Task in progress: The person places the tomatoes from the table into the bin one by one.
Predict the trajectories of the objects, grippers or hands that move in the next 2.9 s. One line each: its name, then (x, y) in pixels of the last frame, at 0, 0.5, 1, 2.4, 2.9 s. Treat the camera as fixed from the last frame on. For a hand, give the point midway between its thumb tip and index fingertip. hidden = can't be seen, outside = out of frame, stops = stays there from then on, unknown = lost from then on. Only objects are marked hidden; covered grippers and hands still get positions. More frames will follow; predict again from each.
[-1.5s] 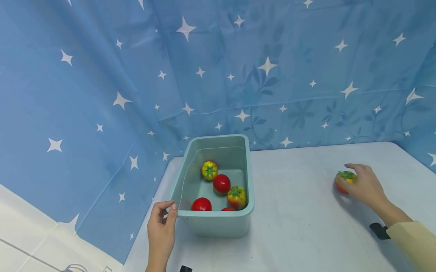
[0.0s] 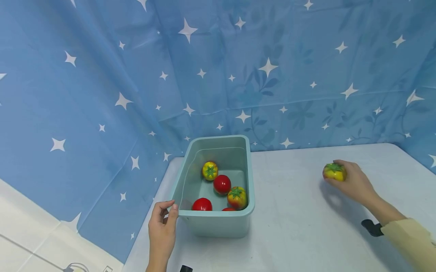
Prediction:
yellow-green tomato: (334, 172) (311, 167) (294, 166) (251, 157) (235, 165)
right hand: (334, 171) (312, 167) (295, 166) (251, 156) (234, 165)

